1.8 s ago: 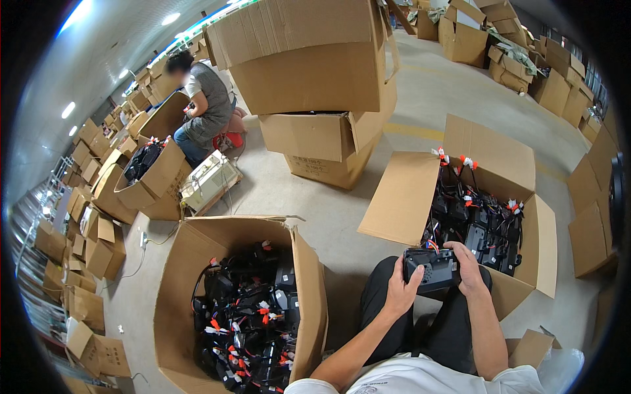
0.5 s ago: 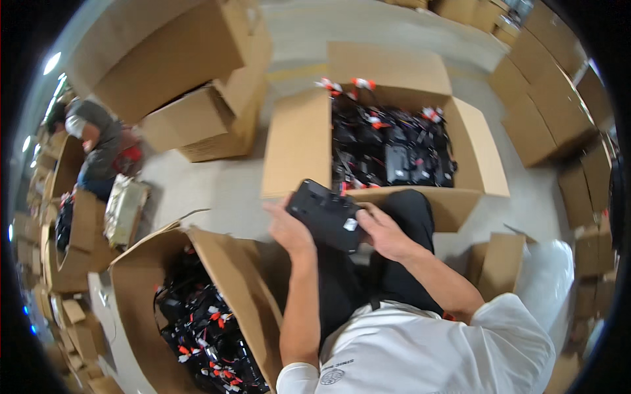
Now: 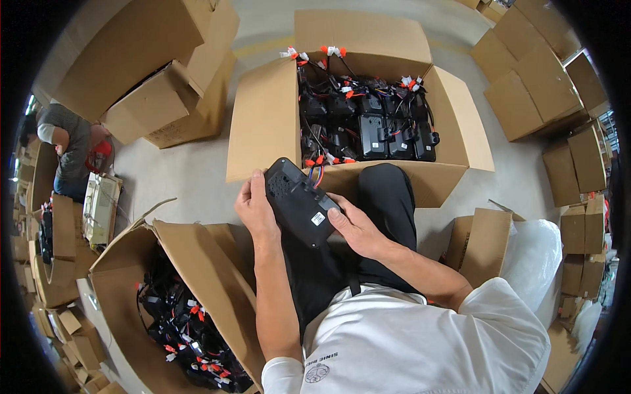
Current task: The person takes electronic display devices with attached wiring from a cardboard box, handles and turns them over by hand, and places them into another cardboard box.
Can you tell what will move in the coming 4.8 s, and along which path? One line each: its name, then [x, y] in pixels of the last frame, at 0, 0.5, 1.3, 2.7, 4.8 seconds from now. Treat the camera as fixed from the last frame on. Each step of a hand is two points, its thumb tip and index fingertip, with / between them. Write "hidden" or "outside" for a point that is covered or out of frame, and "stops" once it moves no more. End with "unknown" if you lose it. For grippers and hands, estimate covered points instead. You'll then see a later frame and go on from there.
pair of black wired displays: [301, 202] [305, 202] [307, 202] [309, 202] [375, 116]
left hand: [255, 173]/[265, 171] [255, 172]/[267, 172] [255, 173]/[266, 173] [253, 172]/[266, 173] [338, 138]/[332, 140]
right hand: [331, 209]/[322, 199] [331, 215]/[323, 203] [330, 216]/[323, 201] [328, 217]/[323, 203] [391, 112]/[390, 110]

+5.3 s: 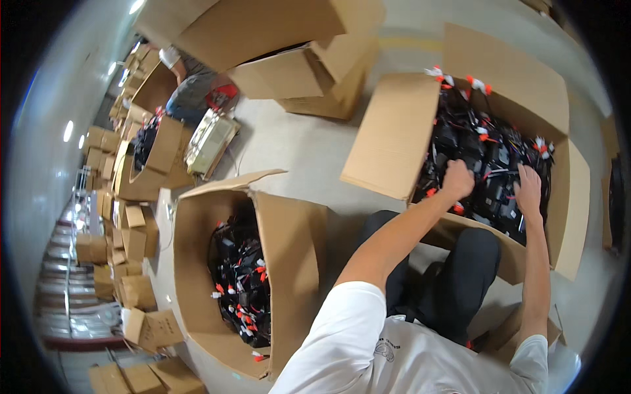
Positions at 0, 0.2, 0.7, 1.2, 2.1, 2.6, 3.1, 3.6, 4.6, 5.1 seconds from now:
pair of black wired displays: hidden hidden hidden hidden [153, 257] [292, 241] [349, 269] [366, 226] [394, 265] [422, 104]
left hand: [472, 178]/[466, 174] [474, 220]/[473, 207] [223, 233]/[216, 234] [249, 230]/[234, 230] [126, 274]/[128, 267] [243, 256]/[230, 235] [301, 253]/[299, 229] [350, 291]/[349, 276] [378, 288]/[362, 251] [413, 128]/[408, 115]
right hand: [522, 186]/[524, 167] [529, 194]/[531, 172] [518, 207]/[521, 196] [525, 215]/[529, 211] [431, 171]/[429, 159] [284, 263]/[271, 222] [350, 280]/[339, 241] [394, 178]/[384, 177] [450, 266]/[455, 221] [478, 232]/[469, 205]

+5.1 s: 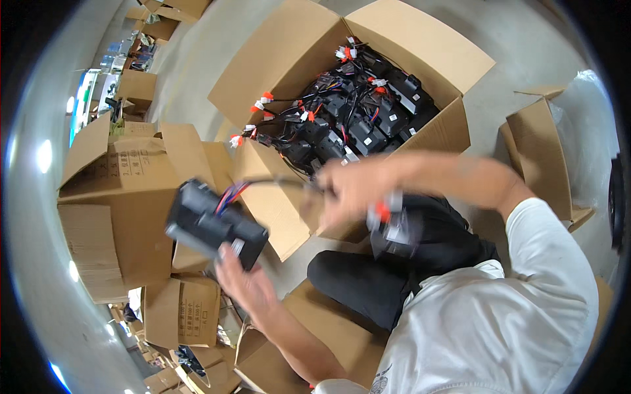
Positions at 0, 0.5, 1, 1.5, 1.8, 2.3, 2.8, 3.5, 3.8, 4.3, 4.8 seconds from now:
pair of black wired displays: [217, 225] [304, 170] [308, 163] [310, 179] [311, 192] stops
black wired display: hidden hidden hidden hidden hidden hidden hidden [270, 323] [315, 181] [339, 194] [314, 198]
black wired display: hidden hidden hidden hidden hidden [307, 315] [307, 315] [307, 315] [307, 315] [319, 319] [260, 359]
left hand: [222, 251]/[222, 237] [314, 178]/[308, 186] [340, 192]/[312, 164] [325, 204]/[301, 196] [259, 373]/[261, 372] [288, 329]/[289, 336] [280, 329]/[283, 333] [251, 354]/[244, 340] [287, 324]/[289, 327] [310, 303]/[301, 314] [270, 359]/[270, 358]
right hand: [327, 229]/[310, 216] [320, 134]/[317, 134] [326, 148]/[322, 147] [342, 113]/[320, 110] [343, 124]/[325, 118] [363, 130]/[362, 125] [364, 128]/[369, 127] [281, 326]/[274, 309] [330, 180]/[323, 192] [356, 190]/[346, 194] [350, 216]/[326, 191]

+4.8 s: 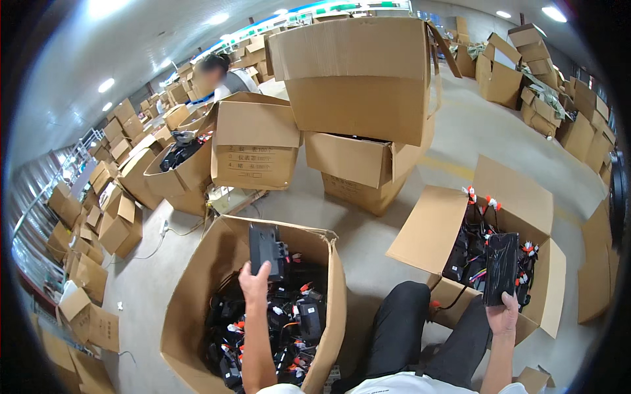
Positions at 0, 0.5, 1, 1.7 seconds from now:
black wired display: [501, 268] [475, 256] [449, 289] [444, 302]
black wired display: [264, 251] [403, 282] [443, 311] [436, 321]
left hand: [270, 264]/[266, 262] [380, 287]/[363, 265] [433, 305]/[419, 273] [418, 304]/[417, 302]
right hand: [504, 292]/[502, 273] [487, 271]/[486, 254] [464, 306]/[459, 292] [455, 316]/[463, 300]

